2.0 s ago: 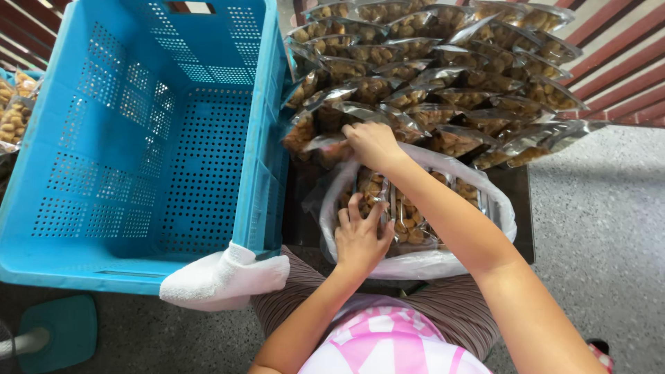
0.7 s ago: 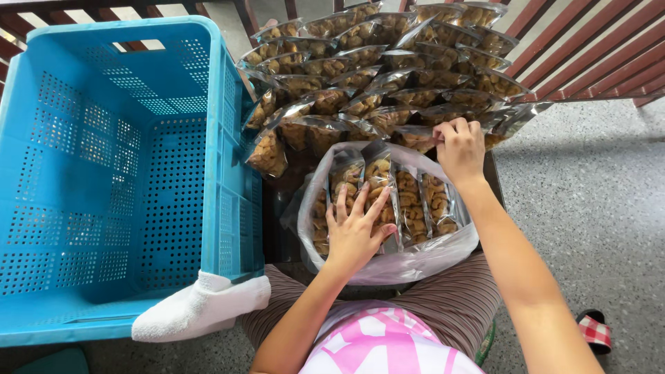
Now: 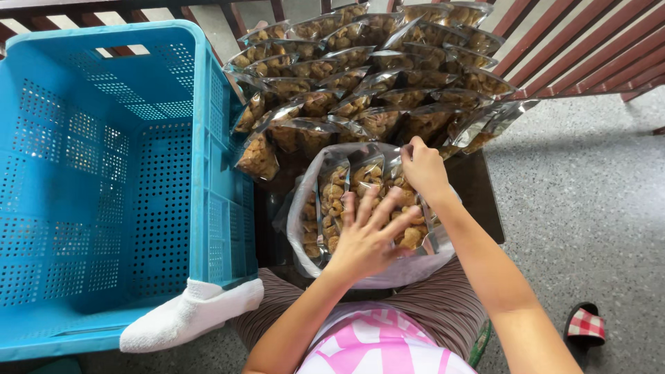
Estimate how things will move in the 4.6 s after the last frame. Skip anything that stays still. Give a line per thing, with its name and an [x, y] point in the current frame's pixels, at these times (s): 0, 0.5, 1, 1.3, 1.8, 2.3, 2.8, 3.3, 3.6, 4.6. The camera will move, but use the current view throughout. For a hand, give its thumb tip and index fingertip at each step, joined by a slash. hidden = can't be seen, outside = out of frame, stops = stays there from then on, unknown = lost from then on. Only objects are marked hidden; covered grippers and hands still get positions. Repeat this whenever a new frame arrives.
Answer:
white plastic bag: [372, 218] [372, 218] [372, 218] [372, 218] [372, 218] [372, 218] [374, 224] [379, 224] [381, 220] [359, 249]
clear snack pouch: [471, 132] [464, 133] [515, 216] [444, 220] [442, 216] [437, 200] [437, 204] [434, 212] stops
clear snack pouch: [257, 156] [257, 156] [257, 156] [257, 156] [257, 156] [257, 156] [257, 156] [257, 156] [257, 156] [328, 216]
left hand: [411, 253]/[416, 211] [404, 253]/[426, 225] [398, 261]/[423, 232] [413, 279]/[419, 233] [396, 269]/[452, 245] [434, 265]/[448, 225] [427, 264]/[451, 228] [417, 274]/[451, 242] [421, 276]/[454, 233] [270, 164]/[279, 137]
right hand: [401, 149]/[407, 150] [478, 131]/[473, 126] [509, 148]/[507, 146] [430, 169]/[425, 164] [423, 168]/[417, 161] [463, 173]/[457, 188] [445, 270]/[444, 268] [459, 186]/[453, 177] [469, 180]/[463, 166] [304, 258]/[327, 194]

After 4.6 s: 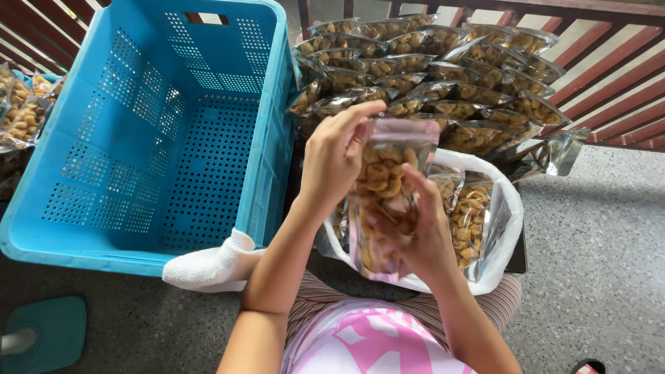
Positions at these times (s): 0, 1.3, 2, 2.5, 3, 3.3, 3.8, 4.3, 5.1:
clear snack pouch: [388, 195] [345, 198] stops
clear snack pouch: hidden [405, 127] [451, 128] [392, 200] [391, 204] [395, 203] [391, 193] stops
clear snack pouch: [438, 128] [438, 128] [438, 128] [438, 128] [438, 128] [438, 128] [442, 129] [444, 194] [425, 202]
clear snack pouch: [474, 137] [474, 137] [474, 137] [474, 137] [474, 137] [474, 137] [474, 137] [474, 137] [491, 135]
left hand: [364, 128]/[377, 106] [333, 179]/[328, 174] [354, 170]/[370, 148] [347, 163]/[365, 142] [411, 192]/[410, 161] [413, 192]/[412, 162] [413, 194]/[414, 163] [415, 184]/[406, 156] [431, 194]/[450, 171]
right hand: [371, 220]/[407, 167] [398, 140]/[401, 136] [492, 179]/[521, 125] [368, 261]/[407, 216] [394, 251]/[398, 215] [414, 229]/[417, 207] [459, 120]/[458, 118] [429, 248]/[479, 213] [484, 133]/[486, 120]

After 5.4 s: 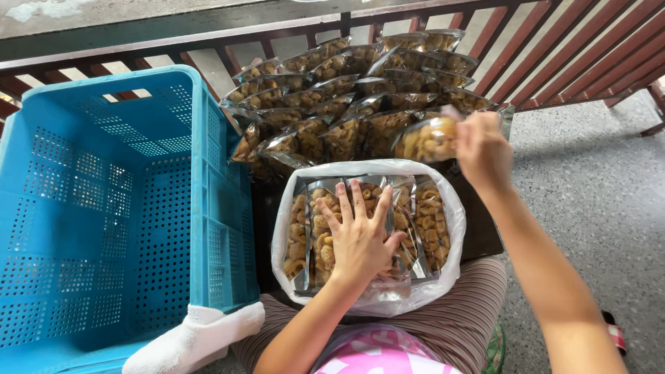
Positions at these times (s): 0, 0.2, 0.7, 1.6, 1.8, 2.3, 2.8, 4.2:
white plastic bag: [368, 238] [368, 238] [368, 238] [368, 238] [368, 238] [361, 242] [367, 235] [378, 223]
clear snack pouch: [433, 139] [498, 157] [416, 226] [416, 220] [412, 226] [393, 222] stops
clear snack pouch: [494, 148] [494, 148] [494, 148] [480, 158] [530, 188] [441, 229] [433, 224] [428, 203]
left hand: [405, 235]/[391, 185] [397, 224]/[378, 176] [406, 212]/[388, 176] [421, 223]/[412, 189] [419, 229]/[411, 195] [403, 164]/[407, 153] [426, 152]/[426, 150] [295, 140]/[312, 123]
right hand: [466, 126]/[470, 133] [538, 202]/[573, 176] [408, 281]/[439, 249] [520, 167]/[517, 146] [549, 229]/[552, 230] [439, 275]/[461, 251] [434, 261]/[451, 237] [527, 214]/[516, 194]

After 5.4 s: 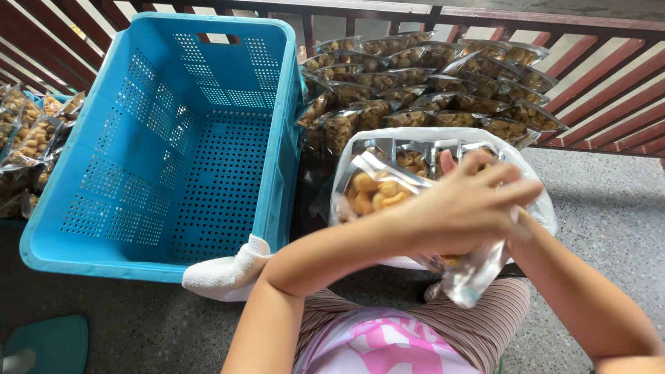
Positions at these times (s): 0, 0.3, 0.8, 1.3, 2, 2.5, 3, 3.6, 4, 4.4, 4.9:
clear snack pouch: [416, 218] [429, 173] [356, 195] [357, 191] [353, 182] stops
clear snack pouch: [341, 130] [341, 130] [341, 130] [341, 130] [341, 130] [341, 130] [347, 122] [500, 180] [456, 191] [404, 201] [407, 184]
left hand: [498, 237]/[518, 240] [359, 156]/[349, 136] [344, 141]/[351, 150] [342, 138]/[338, 145] [332, 225]/[316, 192] [327, 205]/[327, 191] [336, 104]/[338, 105] [382, 172]/[377, 155] [398, 135]/[403, 114] [424, 171]/[422, 152] [420, 168]/[424, 146]
right hand: [445, 178]/[426, 165] [416, 183]/[439, 140] [342, 201]/[374, 150] [341, 203]/[360, 151] [348, 279]/[346, 252] [362, 302]/[355, 261] [473, 263]/[464, 242] [532, 202]/[485, 184] [477, 231]/[489, 178] [426, 229]/[427, 187] [431, 115]/[429, 111]

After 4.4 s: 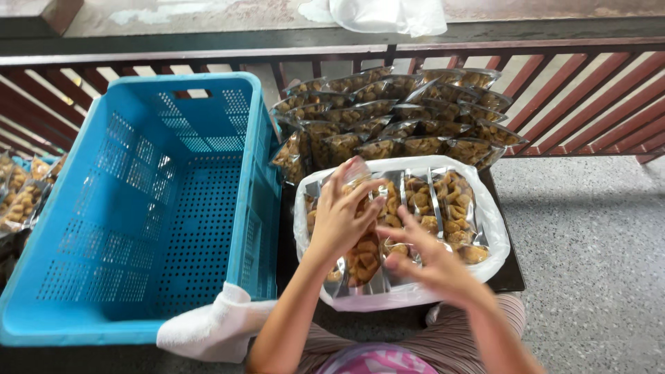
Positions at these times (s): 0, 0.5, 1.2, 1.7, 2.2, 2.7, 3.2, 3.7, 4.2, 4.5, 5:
clear snack pouch: [362, 237] [359, 228] [359, 223] stops
clear snack pouch: [378, 151] [383, 146] [416, 210] [402, 234] [391, 207] stops
clear snack pouch: [423, 146] hidden hidden [425, 147] [410, 131] [461, 228] [448, 207] [453, 205] [450, 200] [452, 198] [447, 193]
clear snack pouch: [472, 153] [472, 153] [472, 153] [472, 153] [472, 153] [472, 153] [472, 153] [479, 151] [481, 193] [513, 202] [482, 232]
left hand: [384, 201]/[382, 181] [380, 198]/[383, 176] [382, 197]/[368, 157] [423, 233]/[413, 184] [420, 227]/[418, 185] [406, 217]/[428, 197] [450, 294]/[477, 241] [437, 284]/[466, 243] stops
right hand: [392, 259]/[391, 214] [396, 138]/[394, 134] [421, 138]/[426, 146] [420, 136]/[414, 125] [435, 105]/[427, 104] [422, 169]/[426, 171] [422, 125]/[415, 130] [501, 136]/[505, 135] [486, 198]/[520, 178] [535, 184]/[529, 180] [471, 168]/[466, 162]

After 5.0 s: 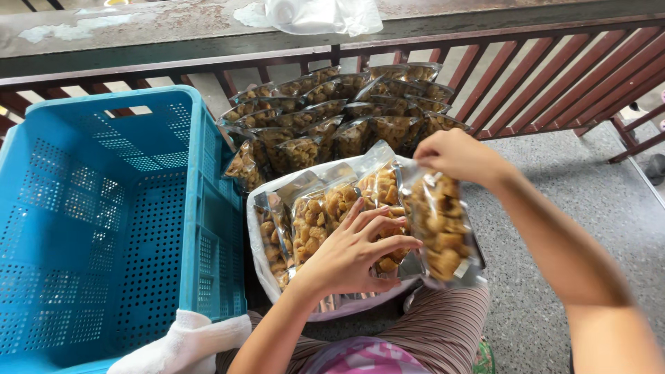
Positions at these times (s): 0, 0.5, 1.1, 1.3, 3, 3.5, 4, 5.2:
white plastic bag: [348, 239] [348, 239] [348, 247] [351, 247] [356, 229] [319, 258] [313, 262] [297, 280]
clear snack pouch: [384, 203] [379, 197] [379, 217] stops
clear snack pouch: [443, 225] [423, 203] [419, 204] [419, 199] [427, 202] stops
clear snack pouch: [443, 125] [443, 125] [443, 125] [443, 125] [453, 124] [506, 157] [286, 246] [260, 239]
left hand: [397, 287]/[418, 242] [418, 277]/[435, 240] [421, 277]/[421, 248] [421, 281]/[424, 249] [260, 276]/[256, 247] [221, 243]/[241, 217] [235, 243]/[245, 220] [184, 236]/[190, 235]
right hand: [423, 164]/[418, 159] [448, 158]/[439, 170] [442, 251]/[441, 240] [459, 273]/[453, 256] [461, 126]/[475, 120] [502, 90]/[490, 95] [267, 179]/[262, 185] [438, 266]/[426, 268]

